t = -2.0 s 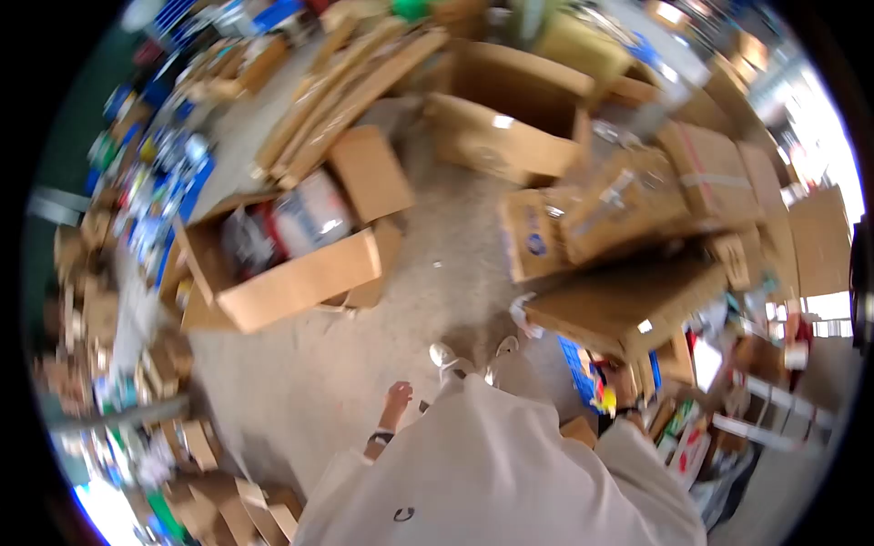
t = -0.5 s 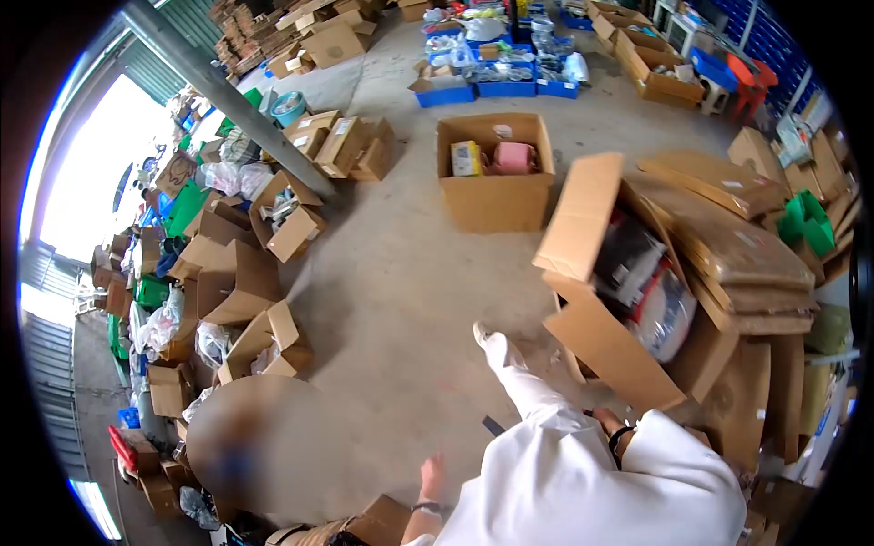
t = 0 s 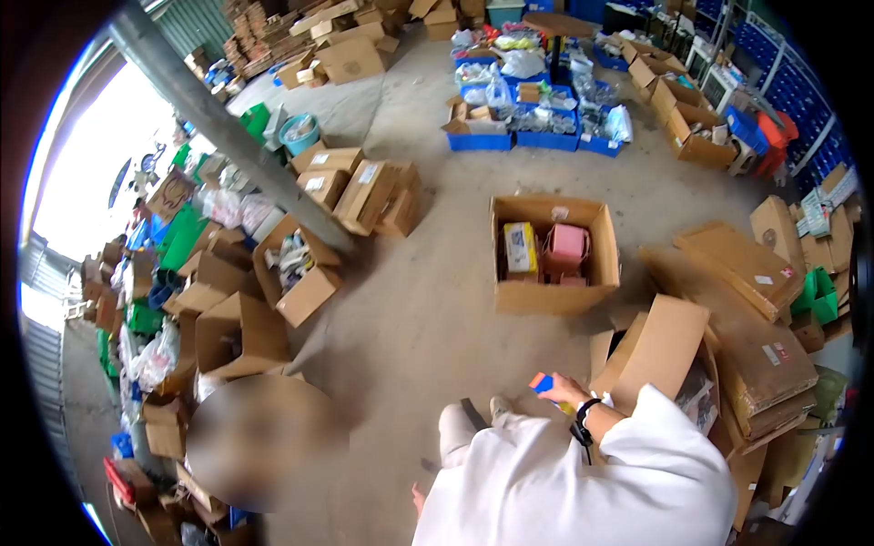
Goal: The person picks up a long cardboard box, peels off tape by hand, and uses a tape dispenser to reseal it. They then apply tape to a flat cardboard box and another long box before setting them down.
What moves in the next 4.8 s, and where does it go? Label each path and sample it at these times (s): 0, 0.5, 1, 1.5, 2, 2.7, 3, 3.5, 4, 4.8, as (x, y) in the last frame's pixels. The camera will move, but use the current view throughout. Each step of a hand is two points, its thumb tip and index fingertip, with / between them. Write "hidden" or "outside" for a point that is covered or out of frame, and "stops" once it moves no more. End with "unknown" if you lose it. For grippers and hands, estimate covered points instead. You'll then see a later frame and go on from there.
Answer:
blue and orange tape dispenser: (548, 388) (520, 299) (498, 241) (567, 126) (537, 130) (682, 158) (669, 143) (672, 167) (655, 152) (675, 150)
flat taped cardboard box with red fragile sticker: (737, 266) (737, 266) (737, 266) (737, 266) (737, 266) (737, 266) (737, 266) (744, 281) (742, 273) (750, 198)
left hand: (423, 487)/(431, 489) (371, 329)/(373, 334) (400, 166)/(399, 168) (492, 98)/(491, 102) (594, 99)/(592, 101) (698, 155)/(697, 159) (743, 200)/(744, 208) (783, 308)/(786, 316) (778, 301)/(775, 301) (749, 152)/(762, 166)
right hand: (537, 399)/(552, 383) (508, 301)/(526, 301) (498, 227)/(507, 238) (558, 120)/(568, 133) (546, 121)/(542, 137) (684, 151)/(679, 166) (675, 143)/(664, 146) (678, 166)/(665, 167) (661, 148)/(650, 148) (678, 145)/(669, 150)

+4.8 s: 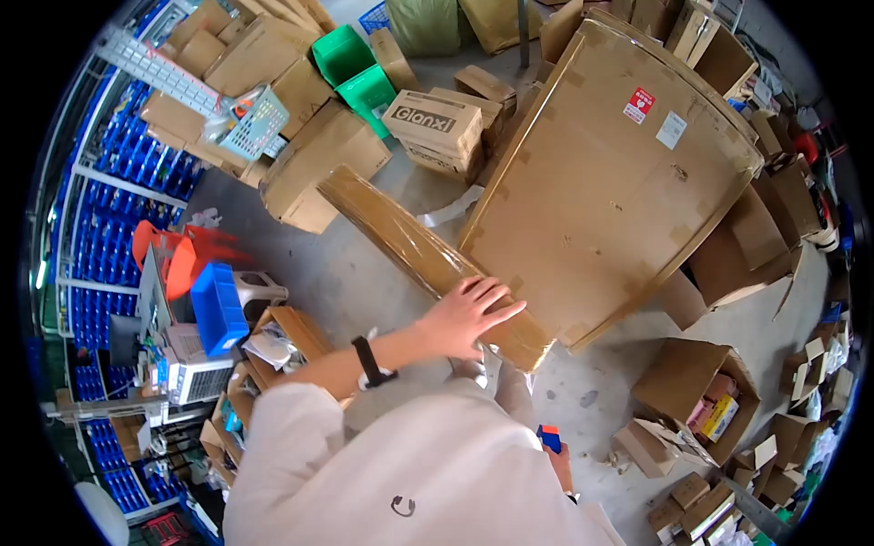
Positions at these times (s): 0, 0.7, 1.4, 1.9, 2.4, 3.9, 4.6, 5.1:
blue and orange tape dispenser: (549, 440) (561, 506) (564, 489) (521, 507) (480, 527) outside outside (716, 545)
flat taped cardboard box with red fragile sticker: (430, 263) (417, 307) (394, 340) (414, 320) (477, 358) (628, 502) (702, 516) (756, 461)
left hand: (491, 351)/(524, 304) (444, 377)/(472, 335) (389, 391)/(409, 353) (386, 370)/(420, 336) (448, 456)/(493, 433) outside outside (775, 508)/(784, 489)
right hand: (542, 444)/(553, 444) (555, 507)/(562, 508) (554, 492)/(570, 490) (513, 505)/(526, 510) (473, 526)/(475, 531) outside outside outside

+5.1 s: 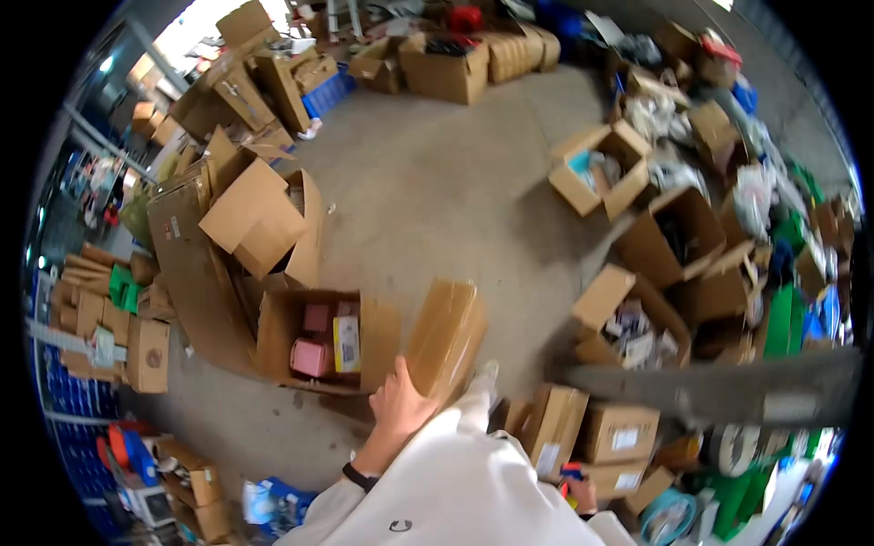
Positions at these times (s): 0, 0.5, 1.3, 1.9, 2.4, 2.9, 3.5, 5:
blue and orange tape dispenser: (571, 479) (593, 354) (580, 186) (514, 104) (465, 61) (429, 52) (373, 49) (322, 50)
flat taped cardboard box with red fragile sticker: (440, 348) (423, 320) (429, 104) (385, 65) (363, 31) (321, 43) (291, 67) (251, 64)
left hand: (438, 405)/(396, 364) (429, 361)/(388, 324) (442, 128)/(399, 110) (394, 68)/(367, 70) (374, 28)/(349, 31) (328, 41)/(306, 47) (300, 60)/(279, 70) (257, 62)/(243, 67)
right hand: (563, 483)/(574, 479) (590, 354)/(603, 352) (572, 177)/(581, 179) (504, 97)/(515, 102) (456, 56)/(464, 58) (421, 50)/(426, 49) (365, 49)/(372, 49) (315, 50)/(321, 49)

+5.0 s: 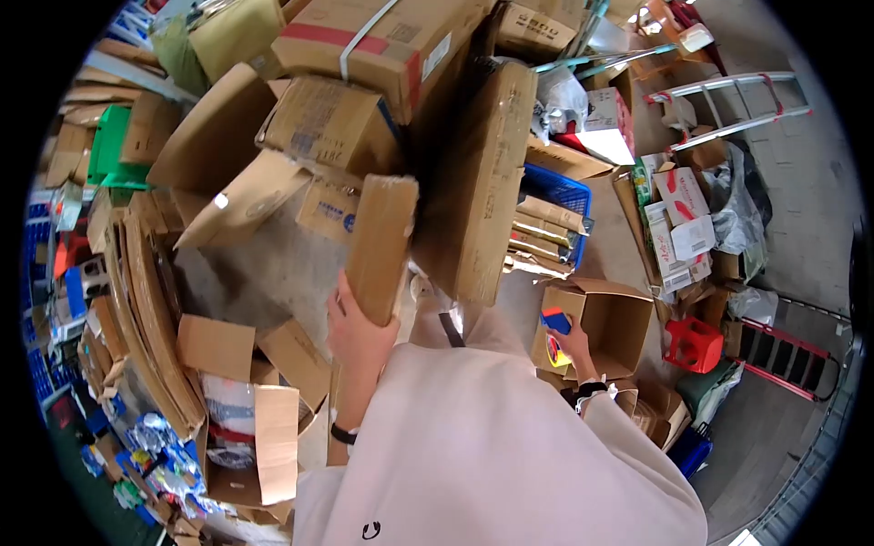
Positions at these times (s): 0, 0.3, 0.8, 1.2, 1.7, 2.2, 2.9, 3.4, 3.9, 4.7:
blue and orange tape dispenser: (556, 333) (542, 237) (529, 179) (559, 101) outside (397, 11) stops
flat taped cardboard box with red fragile sticker: (374, 280) (364, 269) (391, 283) (384, 294) (410, 310) (387, 317) (417, 297) (423, 239) (415, 226) (374, 262)
long narrow cardboard box with printed lettering: (482, 187) (482, 187) (482, 187) (482, 187) (482, 187) (482, 187) (494, 198) (490, 204) (486, 204) (441, 179)
left hand: (388, 316)/(338, 271) (372, 310)/(318, 270) (413, 298)/(367, 264) (410, 280)/(358, 252) (448, 281)/(396, 249) (431, 284)/(377, 245) (444, 283)/(396, 244) (449, 224)/(403, 186) (440, 208)/(394, 171) (398, 275)/(353, 258)
right hand: (549, 330)/(566, 316) (537, 238)/(544, 223) (530, 188)/(527, 175) (555, 124)/(556, 104) (423, 27)/outside (526, 179)/(480, 159) (514, 187)/(476, 183) (520, 187)/(485, 181) (519, 188)/(481, 181) (474, 167)/(431, 125)

